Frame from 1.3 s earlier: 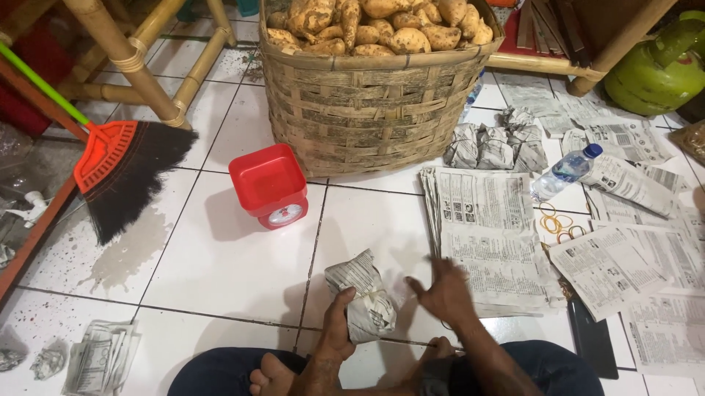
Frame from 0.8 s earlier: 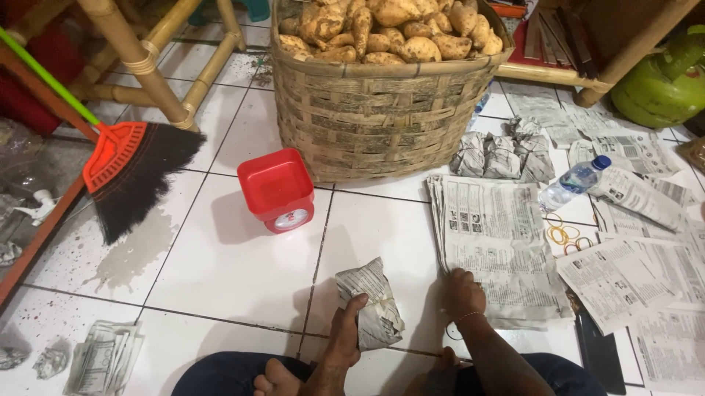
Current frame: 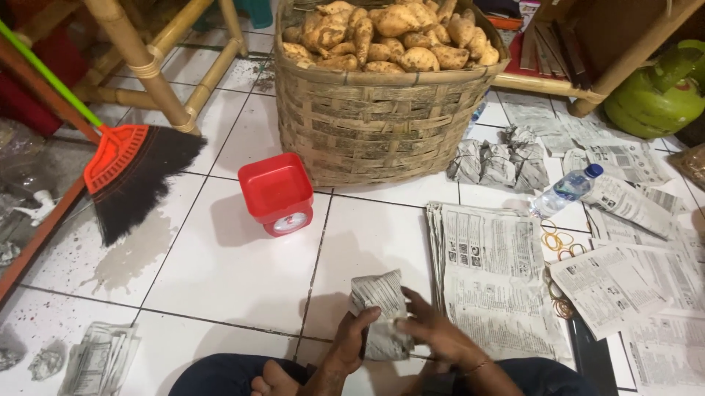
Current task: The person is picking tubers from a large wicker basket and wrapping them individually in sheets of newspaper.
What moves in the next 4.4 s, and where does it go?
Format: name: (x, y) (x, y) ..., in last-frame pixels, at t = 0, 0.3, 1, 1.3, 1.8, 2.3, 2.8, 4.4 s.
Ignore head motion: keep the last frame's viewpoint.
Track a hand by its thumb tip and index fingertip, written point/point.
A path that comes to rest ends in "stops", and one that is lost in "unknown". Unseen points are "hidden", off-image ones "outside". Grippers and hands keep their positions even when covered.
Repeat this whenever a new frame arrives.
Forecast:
newspaper-wrapped tuber bundle: (381, 315) (393, 323) (497, 193) (506, 148) (489, 139) (486, 136) (485, 137) (482, 142)
left hand: (374, 315)/(383, 300) (390, 317)/(390, 300) (379, 299)/(352, 274) stops
right hand: (394, 324)/(402, 289) (386, 336)/(400, 305) (500, 192)/(493, 196) (497, 155)/(510, 160) (477, 145)/(504, 137) (485, 139)/(495, 134) (472, 149)/(497, 138) (463, 245)/(469, 251)

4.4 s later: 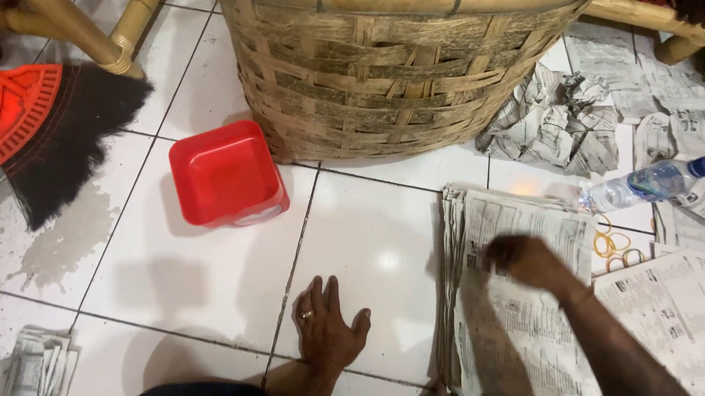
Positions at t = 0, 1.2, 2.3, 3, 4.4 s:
single newspaper sheet: (529, 297) (539, 303) (390, 307) (373, 284) (389, 276)
left hand: (366, 313)/(333, 282) (368, 325)/(333, 291) (338, 295)/(334, 286) (316, 289)/(308, 281) (334, 290)/(319, 270)
right hand: (486, 250)/(491, 253) (491, 340)/(488, 317) (380, 370)/(371, 334) (442, 288)/(462, 267) (383, 311)/(398, 272)

